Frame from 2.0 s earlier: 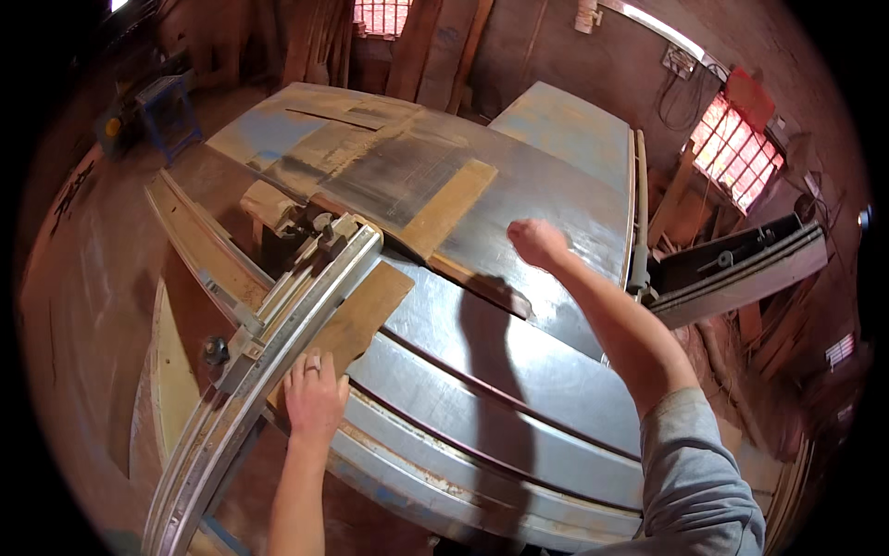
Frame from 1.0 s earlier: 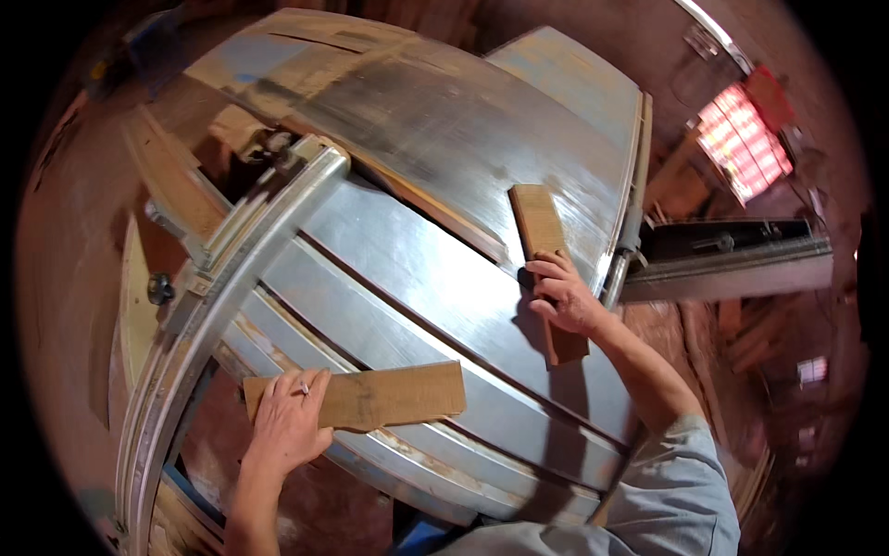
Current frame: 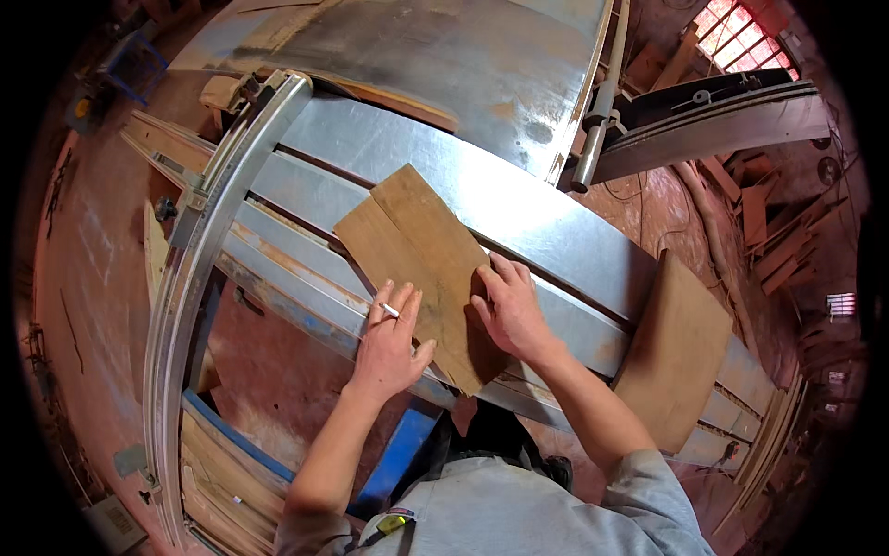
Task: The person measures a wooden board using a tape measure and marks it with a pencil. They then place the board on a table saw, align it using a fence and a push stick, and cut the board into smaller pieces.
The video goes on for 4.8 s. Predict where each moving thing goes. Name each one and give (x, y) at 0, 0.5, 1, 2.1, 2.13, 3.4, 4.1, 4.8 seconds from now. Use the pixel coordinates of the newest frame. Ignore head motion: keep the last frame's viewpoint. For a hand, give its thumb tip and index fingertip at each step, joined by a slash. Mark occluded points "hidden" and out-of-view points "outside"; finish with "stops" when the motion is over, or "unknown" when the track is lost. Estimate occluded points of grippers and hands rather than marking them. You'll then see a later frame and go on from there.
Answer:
narrow wooden plank with a ragged edge: (393, 275) (415, 296) (396, 303) (394, 304) (394, 305) (437, 343) (726, 415) (733, 424)
narrow wooden plank: (447, 259) (455, 263) (450, 284) (452, 288) (452, 288) (466, 342) (738, 421) (740, 428)
large square wooden board: (675, 352) (675, 352) (675, 352) (675, 352) (675, 352) (675, 352) (676, 372) (667, 365)
white cigarette: (390, 310) (390, 345) (403, 375) (419, 389) (418, 390) (361, 381) (566, 398) (570, 396)
left hand: (423, 343)/(413, 290) (450, 366)/(414, 317) (458, 405)/(422, 343) (467, 404)/(438, 358) (467, 405)/(438, 359) (405, 388)/(397, 353) (581, 421)/(587, 388) (594, 417)/(588, 383)
right hand: (477, 301)/(481, 269) (497, 302)/(508, 292) (494, 336)/(493, 318) (493, 342)/(491, 329) (492, 343)/(490, 329) (460, 402)/(442, 367) (718, 436)/(715, 428) (684, 419)/(680, 415)

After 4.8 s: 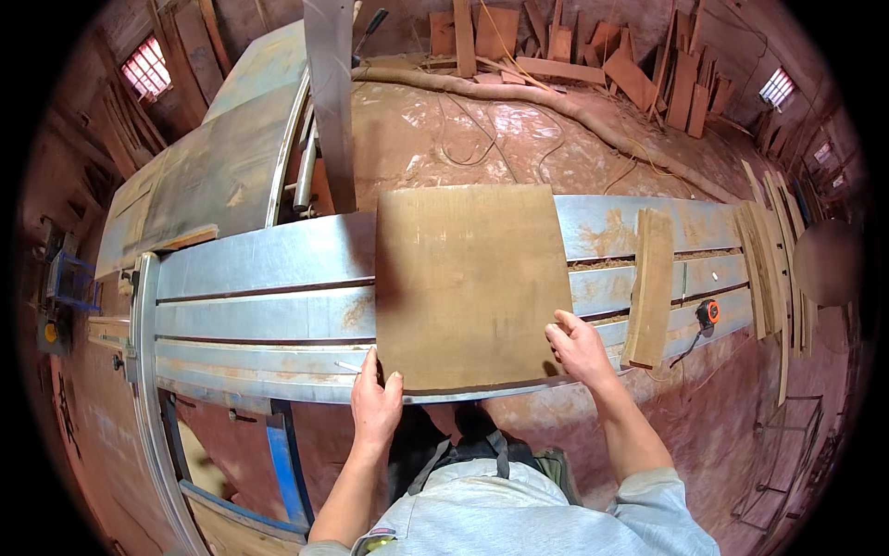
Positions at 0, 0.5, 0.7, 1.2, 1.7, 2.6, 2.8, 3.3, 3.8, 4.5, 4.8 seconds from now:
large square wooden board: (472, 286) (468, 289) (472, 280) (447, 253) (399, 320) (263, 381) (241, 408) (233, 375) (220, 353) stops
white cigarette: (347, 367) (327, 375) (297, 362) (247, 334) (257, 397) (282, 479) (275, 480) (260, 480) (242, 453) (140, 367) (96, 334)
left hand: (395, 377)/(373, 349) (371, 379)/(355, 354) (337, 363)/(321, 337) (281, 321)/(270, 297) (325, 385)/(332, 362) (287, 464)/(296, 449) (286, 484)/(293, 468) (263, 459)/(263, 455) (243, 431)/(242, 423) (138, 407)/(150, 341) (60, 402)/(121, 320)
right hand: (549, 326)/(552, 324) (570, 302)/(562, 316) (585, 260)/(564, 271) (563, 216)/(552, 241) (441, 356)/(422, 377) (288, 464)/(281, 428) (271, 477)/(263, 444) (267, 353)/(275, 362) (285, 290)/(293, 298) (379, 67)/(402, 58) outside

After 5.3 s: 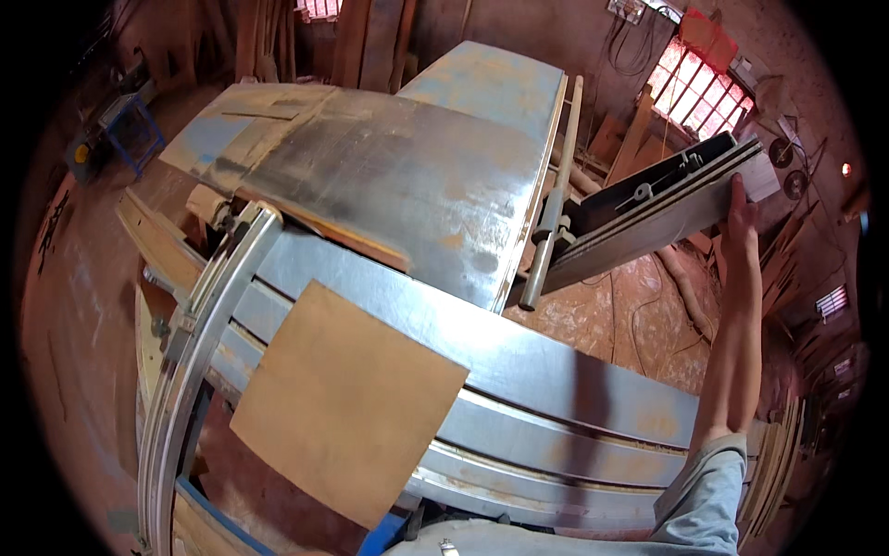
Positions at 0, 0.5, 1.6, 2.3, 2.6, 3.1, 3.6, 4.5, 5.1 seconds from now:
blue rip fence with aluminium bar: (656, 211) (599, 144) (490, 196) (506, 204) (505, 206) (507, 210) (504, 215) (503, 219) (501, 225)
left hand: outside/(489, 535) (399, 439)/(383, 412) (401, 449)/(389, 424) (476, 285)/(481, 260) (497, 304)/(498, 275) (522, 182)/(514, 168) (527, 175)/(511, 156) (527, 177)/(511, 162) (527, 179)/(510, 164)
right hand: (735, 171)/(728, 173) (619, 92)/(618, 77) (441, 193)/(452, 199) (584, 235)/(585, 243) (576, 238)/(579, 244) (554, 212)/(563, 228) (543, 196)/(562, 202) (544, 194)/(566, 190) (544, 198)/(569, 190)

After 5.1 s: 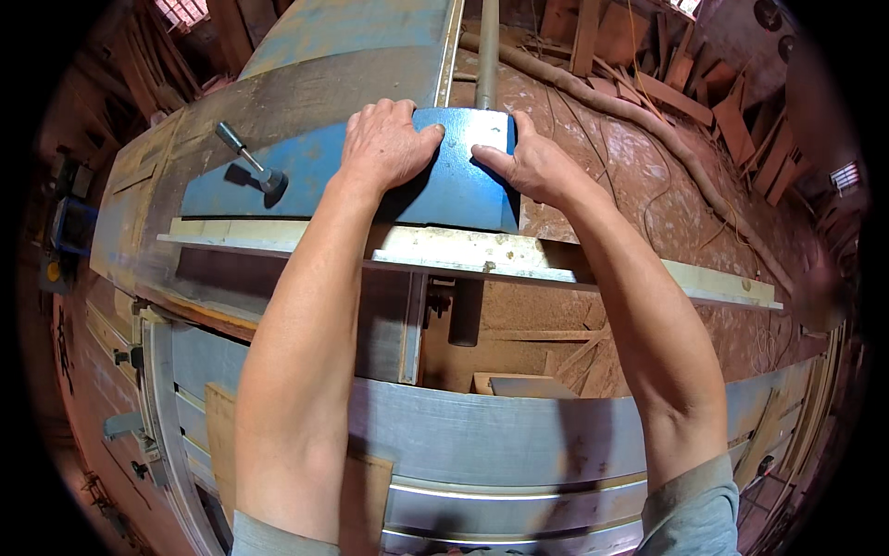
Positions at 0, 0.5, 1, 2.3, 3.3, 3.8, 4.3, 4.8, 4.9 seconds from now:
large square wooden board: (350, 503) (350, 503) (350, 503) (350, 503) (300, 503) (307, 503) (309, 452) (313, 430) (304, 416)
blue rip fence with aluminium bar: (431, 202) (432, 208) (431, 214) (410, 204) (374, 207) stops
left hand: (435, 129)/(405, 109) (436, 132)/(406, 110) (437, 136)/(409, 115) (281, 524)/(250, 516) (316, 546)/(326, 532) outside/(348, 540) (345, 532)/(352, 512) (417, 528)/(343, 509) (411, 517)/(338, 499)
right hand: (473, 154)/(522, 117) (477, 158)/(523, 125) (477, 162)/(523, 129) (546, 215)/(564, 203) (477, 550)/(474, 528) (382, 523)/(379, 508) (389, 487)/(380, 466) (395, 447)/(410, 453) (396, 452)/(430, 451)

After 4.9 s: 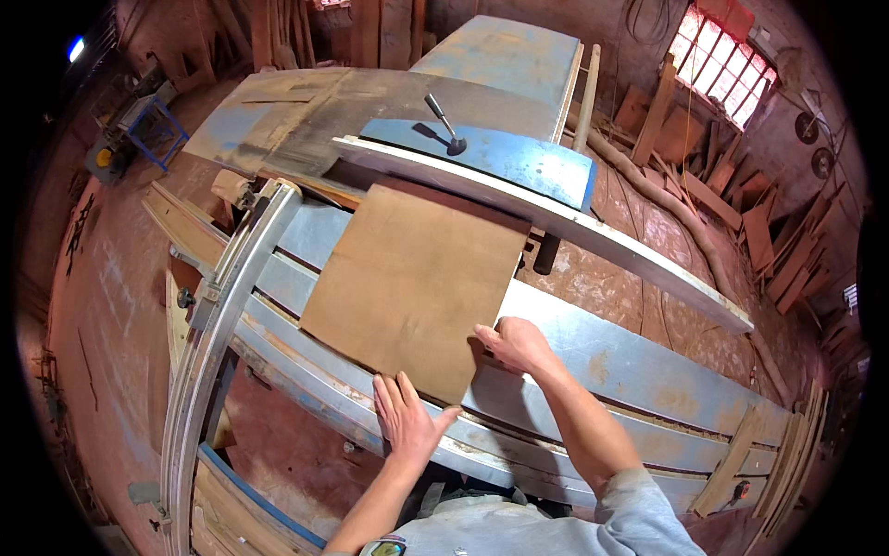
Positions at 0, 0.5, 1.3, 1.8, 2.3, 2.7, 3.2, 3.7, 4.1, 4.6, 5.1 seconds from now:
long thin wooden push stick: hidden hidden hidden hidden hidden outside outside (256, 555) outside outside (563, 408)
left hand: (453, 411)/(397, 376) (453, 405)/(401, 368) (421, 385)/(378, 352) (428, 374)/(375, 344) (516, 526)/(511, 526) outside outside outside outside outside (445, 498)/(421, 482)
right hand: (475, 329)/(492, 347) (477, 353)/(484, 332) (507, 388)/(509, 375) (639, 472)/(635, 466) (612, 483)/(606, 483) (573, 505)/(567, 504) outside (556, 554)/(553, 549) outside outside (583, 447)/(580, 447)

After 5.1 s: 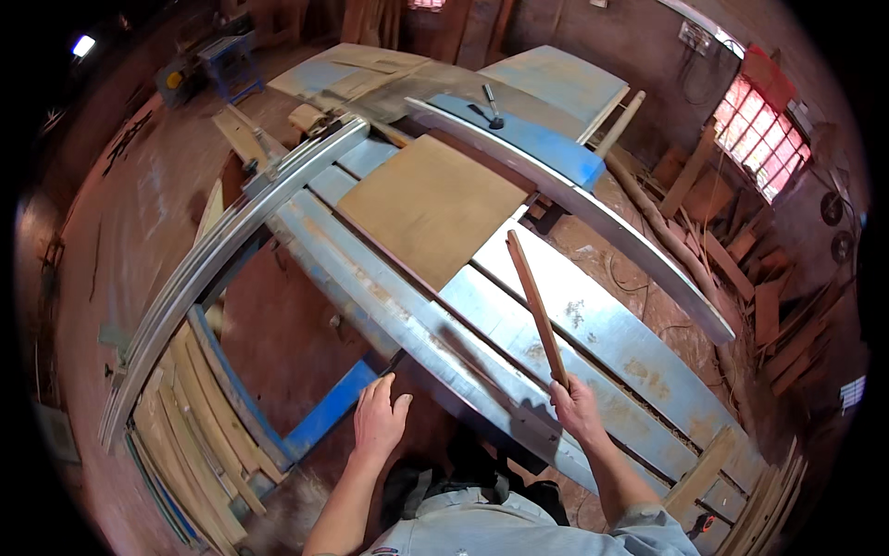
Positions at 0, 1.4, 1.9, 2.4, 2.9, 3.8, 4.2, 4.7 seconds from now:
large square wooden board: (432, 207) (432, 207) (432, 207) (432, 207) (432, 207) (432, 207) (432, 207) (477, 241)
long thin wooden push stick: (538, 311) (568, 233) (500, 179) (466, 199) (470, 211) (505, 238) (507, 242) (519, 223)
metal sliding saw table with crosscut fence: (500, 306) (500, 306) (489, 312) (492, 318) (491, 320) (487, 330) stops
left hand: (407, 399)/(390, 377) (378, 401)/(341, 372) (373, 403)/(341, 374) (372, 398)/(342, 369) (369, 389)/(339, 362) (356, 376)/(327, 351) (393, 364)/(361, 343) (486, 341)/(466, 316)
right hand: (551, 384)/(548, 387) (580, 302)/(581, 309) (500, 251)/(501, 246) (494, 257)/(495, 244) (504, 264)/(505, 245) (534, 288)/(536, 273) (537, 293)/(539, 276) (539, 282)/(538, 275)

